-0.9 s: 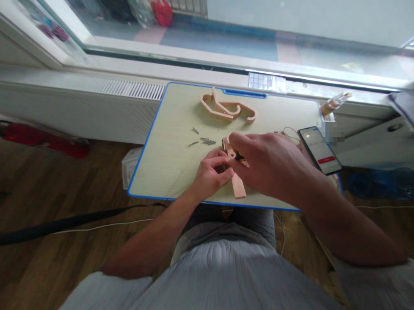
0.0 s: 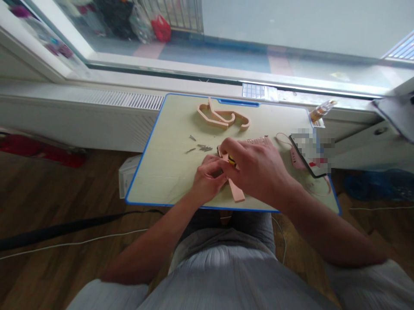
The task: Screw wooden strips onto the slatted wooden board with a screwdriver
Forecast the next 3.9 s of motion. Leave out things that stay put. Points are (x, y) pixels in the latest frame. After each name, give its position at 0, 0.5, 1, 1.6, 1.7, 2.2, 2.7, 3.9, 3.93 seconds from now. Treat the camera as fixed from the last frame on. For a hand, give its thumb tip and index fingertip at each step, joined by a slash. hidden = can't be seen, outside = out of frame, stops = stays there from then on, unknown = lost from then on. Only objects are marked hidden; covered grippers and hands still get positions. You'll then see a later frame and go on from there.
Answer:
yellow and black stubby screwdriver: (232, 161) (235, 156) (233, 154) (228, 151) (229, 149) (231, 148) (241, 157) (234, 148) (234, 148)
left hand: (233, 171)/(231, 173) (235, 173)/(234, 171) (233, 170)/(232, 170) (235, 180)/(235, 170) (235, 178)/(234, 167) (229, 173)/(230, 167) (221, 134)/(227, 132) (231, 169)/(233, 169) (231, 169)/(233, 169)
right hand: (227, 161)/(225, 158) (231, 162)/(224, 155) (221, 160)/(226, 154) (216, 154)/(222, 150) (218, 152)/(224, 147) (227, 155)/(227, 150) (239, 160)/(237, 155) (232, 156)/(230, 149) (232, 156)/(230, 150)

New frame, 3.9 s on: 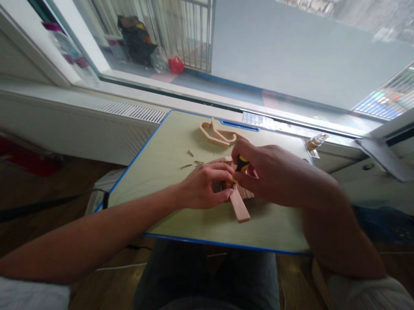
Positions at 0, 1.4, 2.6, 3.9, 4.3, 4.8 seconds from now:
right hand: (238, 174)/(236, 167) (242, 165)/(244, 159) (224, 169)/(233, 160) (244, 173)/(237, 155) (245, 164)/(242, 158) (239, 167)/(238, 154)

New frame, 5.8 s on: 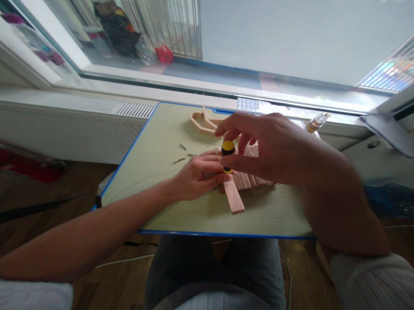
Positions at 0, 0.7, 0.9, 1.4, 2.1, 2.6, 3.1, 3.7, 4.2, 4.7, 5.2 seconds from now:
right hand: (224, 160)/(219, 143) (212, 160)/(232, 154) (210, 158)/(231, 154) (225, 166)/(220, 160) (217, 160)/(225, 147) (219, 162)/(230, 156) (215, 155)/(232, 151) (225, 165)/(220, 158) (215, 156)/(228, 156) (218, 157)/(218, 141) (230, 159)/(227, 158)

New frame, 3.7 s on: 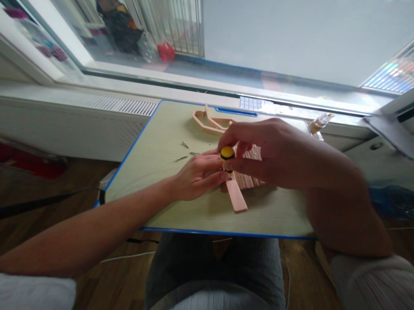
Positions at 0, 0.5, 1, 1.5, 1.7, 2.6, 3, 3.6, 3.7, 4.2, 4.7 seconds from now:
yellow and black stubby screwdriver: (228, 158) (234, 154) (231, 151) (230, 154) (232, 153) (230, 157) (234, 156) (238, 154) (238, 155) (234, 158) (235, 159)
left hand: (229, 178)/(229, 179) (233, 182)/(234, 175) (231, 176)/(231, 176) (230, 178)/(232, 175) (230, 178)/(235, 174) (231, 178)/(229, 179) (230, 179)/(234, 176) (234, 183)/(240, 169) (234, 182)/(238, 170) stops
right hand: (230, 164)/(225, 156) (220, 155)/(233, 155) (224, 155)/(223, 140) (235, 157)/(232, 157) (229, 157)/(235, 153) (238, 159)/(225, 160) (226, 160)/(239, 156) (221, 155)/(239, 154) (222, 156)/(239, 155) (243, 158)/(228, 158) (227, 157)/(240, 156)

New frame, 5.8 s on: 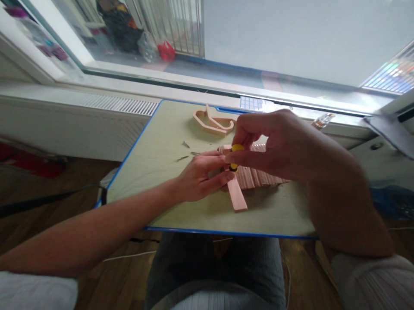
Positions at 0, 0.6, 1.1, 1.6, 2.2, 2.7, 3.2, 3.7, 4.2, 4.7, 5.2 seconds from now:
right hand: (231, 157)/(240, 154) (242, 162)/(225, 157) (235, 159)/(234, 159) (225, 159)/(252, 153) (235, 167)/(228, 165) (227, 160)/(244, 156) (234, 160)/(231, 147) (241, 159)/(241, 158) (229, 152)/(251, 155) (251, 155)/(233, 156) (247, 159)/(250, 157)

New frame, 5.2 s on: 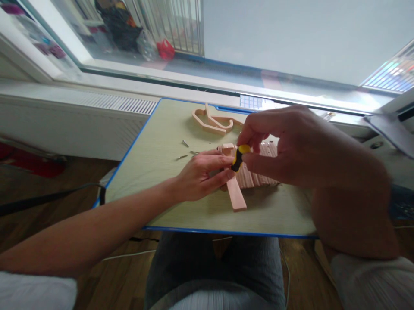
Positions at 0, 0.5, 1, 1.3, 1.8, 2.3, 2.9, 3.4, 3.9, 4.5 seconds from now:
yellow and black stubby screwdriver: (240, 157) (232, 152) (229, 160) (230, 159) (241, 155) (239, 157) (237, 154) (239, 154) (237, 157) (240, 157)
left hand: (235, 176)/(240, 175) (237, 180)/(236, 175) (237, 179)/(231, 179) (236, 179)/(232, 177) (237, 178)/(241, 172) (235, 176)/(241, 173) (235, 178)/(240, 170) (236, 177)/(238, 175) (235, 177)/(237, 174) (237, 178)/(240, 171)
right hand: (247, 158)/(250, 156) (221, 153)/(228, 156) (236, 166)/(218, 162) (241, 161)/(227, 163) (233, 152)/(247, 154) (243, 161)/(230, 156) (230, 150)/(243, 149) (228, 161)/(237, 149) (244, 158)/(231, 160) (227, 152)/(246, 151)

